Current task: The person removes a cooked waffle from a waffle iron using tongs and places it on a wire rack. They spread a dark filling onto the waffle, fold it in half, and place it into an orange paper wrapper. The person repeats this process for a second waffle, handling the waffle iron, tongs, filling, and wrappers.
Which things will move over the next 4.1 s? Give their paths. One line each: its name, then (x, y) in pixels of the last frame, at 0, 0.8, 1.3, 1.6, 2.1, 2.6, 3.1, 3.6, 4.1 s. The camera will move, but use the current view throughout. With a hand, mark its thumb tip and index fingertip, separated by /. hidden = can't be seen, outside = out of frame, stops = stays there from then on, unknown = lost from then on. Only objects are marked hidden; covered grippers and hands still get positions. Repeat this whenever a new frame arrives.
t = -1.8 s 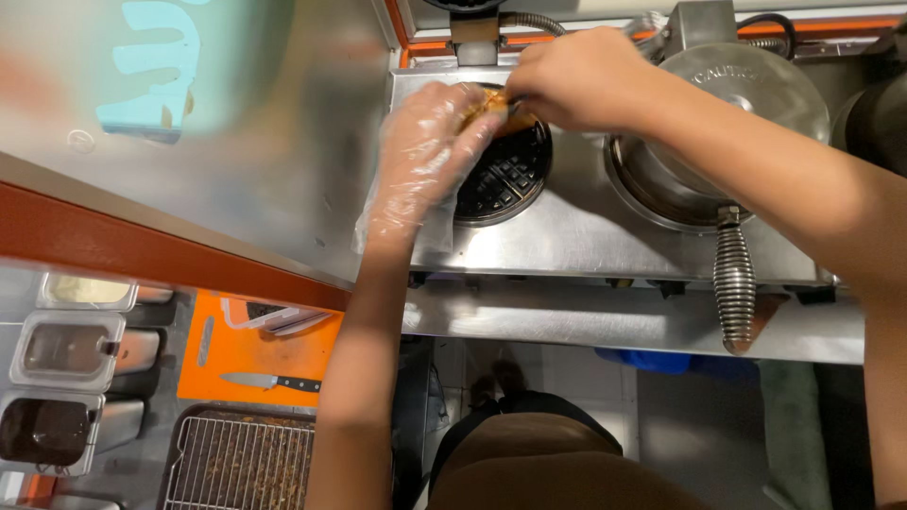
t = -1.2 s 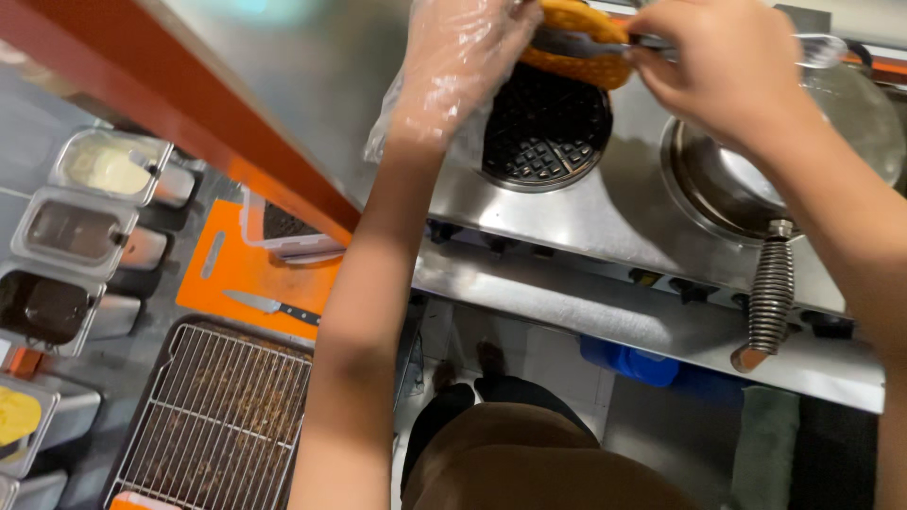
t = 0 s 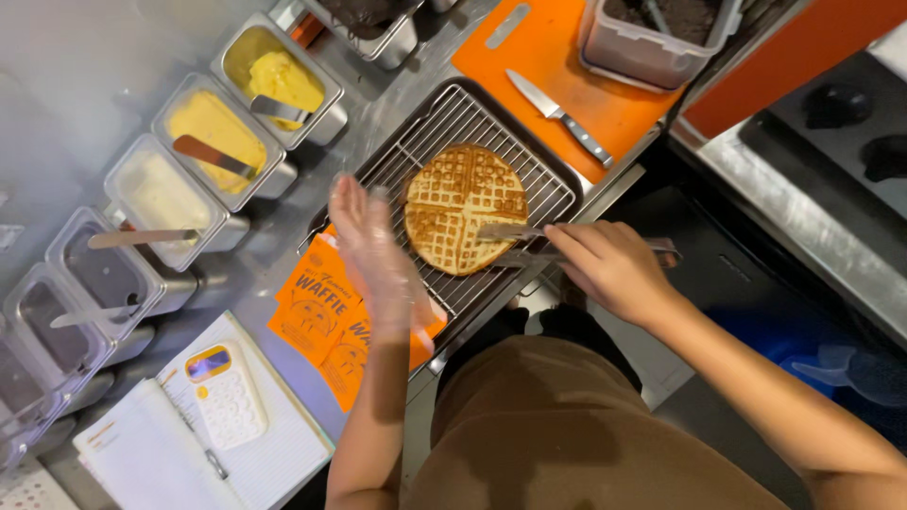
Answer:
round golden waffle: (465, 210) (452, 220) outside (419, 221) (510, 84) outside outside (524, 63) (482, 195)
metal tongs: (567, 245) (544, 196) (630, 43) (490, 222) (557, 125) (633, 74) (628, 44) (597, 97) (557, 170)
orange paper waffle wrappers: (317, 290) (317, 290) (317, 290) (317, 290) (317, 290) (284, 295) (298, 281) (279, 266) (225, 291)
orange paper waffle wrappers: (361, 354) (361, 354) (361, 354) (361, 354) (361, 354) (343, 360) (355, 343) stops
left hand: (376, 198)/(360, 176) (471, 183)/(480, 168) (353, 225)/(344, 209) (292, 261)/(285, 245) (316, 270)/(300, 251) (368, 268)/(322, 247) (295, 276)/(258, 269) (268, 213)/(263, 224) (345, 319)/(331, 303)
right hand: (565, 266)/(549, 233) (557, 224)/(555, 189) (622, 50)/(612, 27) (493, 229)/(481, 208) (556, 134)/(565, 124) (612, 76)/(630, 80) (625, 68)/(638, 71) (585, 107)/(597, 98) (552, 179)/(559, 160)

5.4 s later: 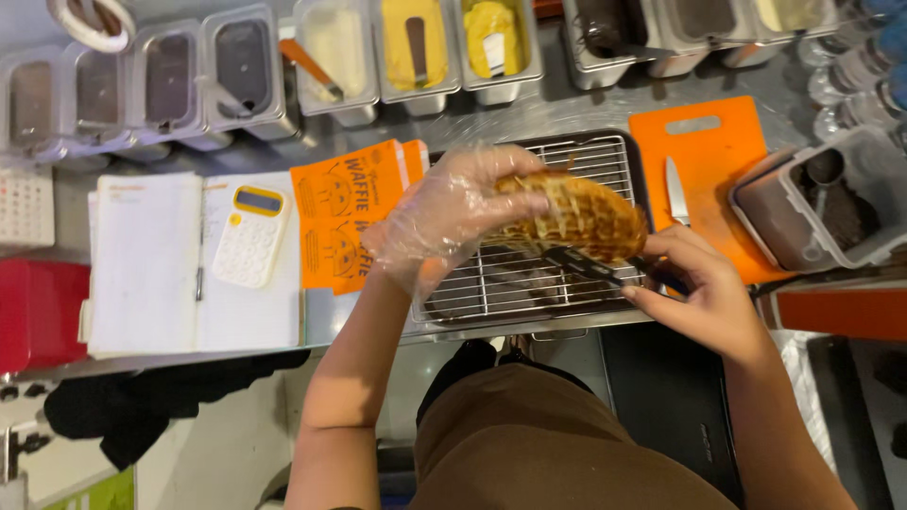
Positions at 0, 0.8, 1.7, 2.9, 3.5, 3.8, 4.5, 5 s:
round golden waffle: (564, 215) (534, 303) (608, 224) (610, 237) (722, 173) (568, 235) (618, 218) (559, 272)
metal tongs: (638, 272) (609, 294) (655, 259) (668, 263) (766, 234) (624, 267) (692, 245) (626, 279)
left hand: (553, 209)/(556, 199) (472, 190)/(478, 175) (455, 210)/(464, 195) (571, 235)/(575, 201) (446, 200)/(448, 183) (438, 200)/(440, 183) (458, 203)/(462, 190) (447, 199)/(452, 185)
right hand: (627, 292)/(629, 257) (598, 308)/(597, 283) (644, 274)/(654, 262) (657, 262)/(665, 229) (746, 225)/(762, 224) (617, 282)/(629, 275) (685, 262)/(695, 243) (619, 289)/(617, 280)

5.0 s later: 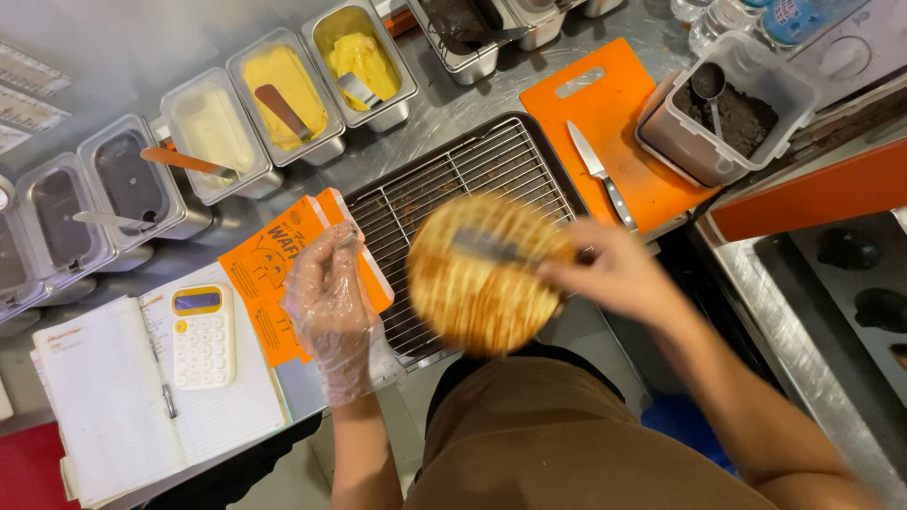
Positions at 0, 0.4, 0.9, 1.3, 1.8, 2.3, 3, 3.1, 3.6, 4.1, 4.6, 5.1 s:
round golden waffle: (489, 272) (526, 206) (460, 227) (465, 228) (486, 240) (489, 242) (484, 238) (480, 236) (485, 254) (483, 242) (519, 262) (527, 251)
metal tongs: (553, 258) (581, 216) (573, 261) (604, 198) (594, 237) (602, 279) (628, 254) (609, 274) (651, 195) (582, 287) (552, 285) (582, 270)
left hand: (344, 246)/(344, 232) (443, 231)/(408, 186) (436, 211)/(412, 186) (488, 203)/(468, 158) (517, 218)/(514, 171) (513, 217)/(508, 175) (473, 192)/(437, 209) (443, 173)/(412, 196) (515, 210)/(479, 183) (529, 249)/(533, 188) (520, 226)/(521, 217) (405, 220)/(411, 206)
right hand: (549, 270)/(546, 261) (577, 229)/(585, 219) (579, 282)/(569, 256) (605, 219)/(604, 200) (580, 253)/(583, 231) (593, 296)/(581, 277) (621, 280)/(624, 254) (606, 298)/(606, 270) (639, 221)/(649, 201) (577, 308)/(583, 285) (548, 298)/(555, 270) (579, 282)/(567, 253)

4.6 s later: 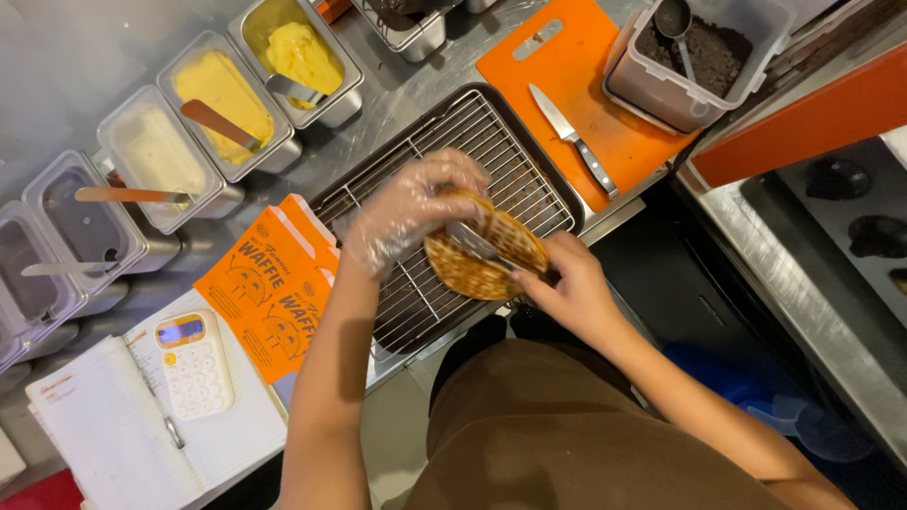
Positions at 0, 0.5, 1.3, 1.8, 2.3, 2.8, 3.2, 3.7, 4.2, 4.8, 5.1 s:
round golden waffle: (485, 245) (492, 231) (595, 108) (581, 122) (431, 243) (402, 249) (381, 244) (382, 107) (371, 80) (440, 208) (437, 210)
metal tongs: (517, 266) (544, 248) (614, 155) (602, 171) (590, 147) (606, 139) (574, 111) stops
chocolate-coated metal spatula: hidden (445, 9) (445, 9) (445, 9) (445, 9) (445, 9) (423, 4) outside (420, 26) (507, 200) (505, 225)
left hand: (477, 209)/(479, 198) (357, 219)/(361, 204) (374, 247)/(397, 223) (379, 237)/(427, 212) (391, 253)/(437, 219) (359, 270)/(403, 231) (335, 272)/(378, 231) (318, 116)/(365, 89) (296, 71)/(345, 41) (390, 170)/(378, 151) (418, 185)/(410, 145)
right hand: (521, 276)/(525, 246) (549, 257)/(531, 230) (623, 165)/(634, 157) (597, 171)/(612, 157) (585, 168)/(597, 137) (520, 88)/(525, 27) (438, 19)/(436, 6) outside (484, 46)/(471, 32) (550, 228)/(541, 210) (552, 235)/(528, 221)

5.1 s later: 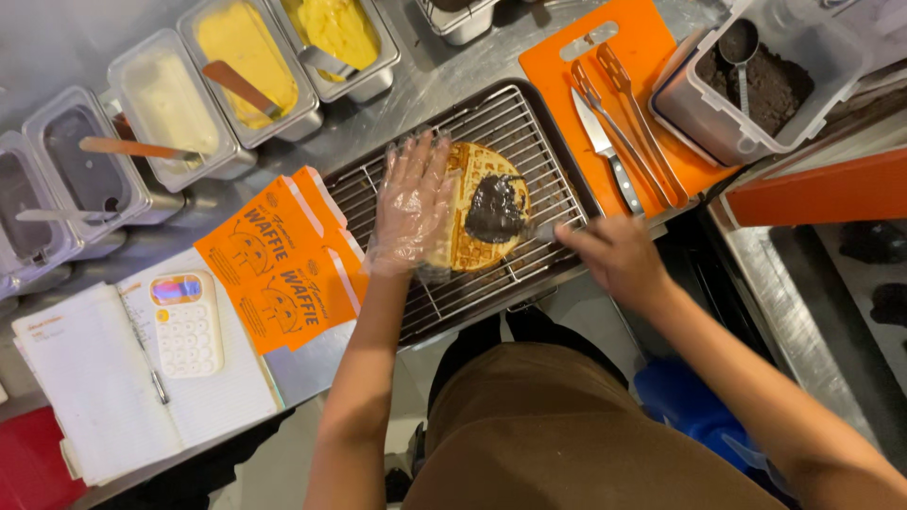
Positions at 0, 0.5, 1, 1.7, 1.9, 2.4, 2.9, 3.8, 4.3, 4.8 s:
chocolate-coated metal spatula: (536, 232) (528, 187) (531, 164) (525, 236) (523, 251) (544, 228) (513, 242) (519, 280) (543, 243) (551, 198)
right hand: (579, 246)/(557, 229) (568, 213)/(559, 194) (572, 185)/(562, 169) (564, 258)/(551, 239) (569, 269)/(555, 250) (586, 262)/(574, 241) (556, 259)/(540, 243) (583, 312)/(556, 283) (591, 292)/(569, 259) (583, 233)/(576, 212)

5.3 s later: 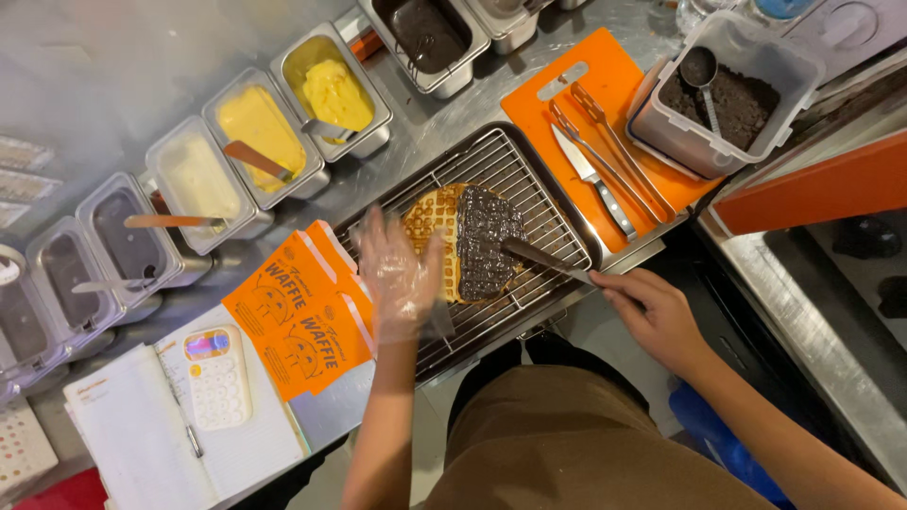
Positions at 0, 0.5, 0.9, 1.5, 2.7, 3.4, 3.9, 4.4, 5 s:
round golden waffle: (459, 244) (490, 228) (495, 229) (437, 221) hidden hidden hidden hidden hidden
metal tongs: (614, 153) (614, 153) (614, 153) (650, 150) outside hidden hidden hidden outside
chocolate-coated metal spatula: (560, 265) (575, 262) (479, 48) (491, 58) hidden hidden hidden hidden hidden
left hand: (437, 232)/(392, 208) (521, 258)/(503, 226) (535, 268)/(499, 215) (439, 251)/(437, 220) outside outside outside outside outside
right hand: (608, 295)/(595, 272) (627, 294)/(616, 275) (525, 77)/(523, 60) (647, 207)/(662, 170) outside unknown

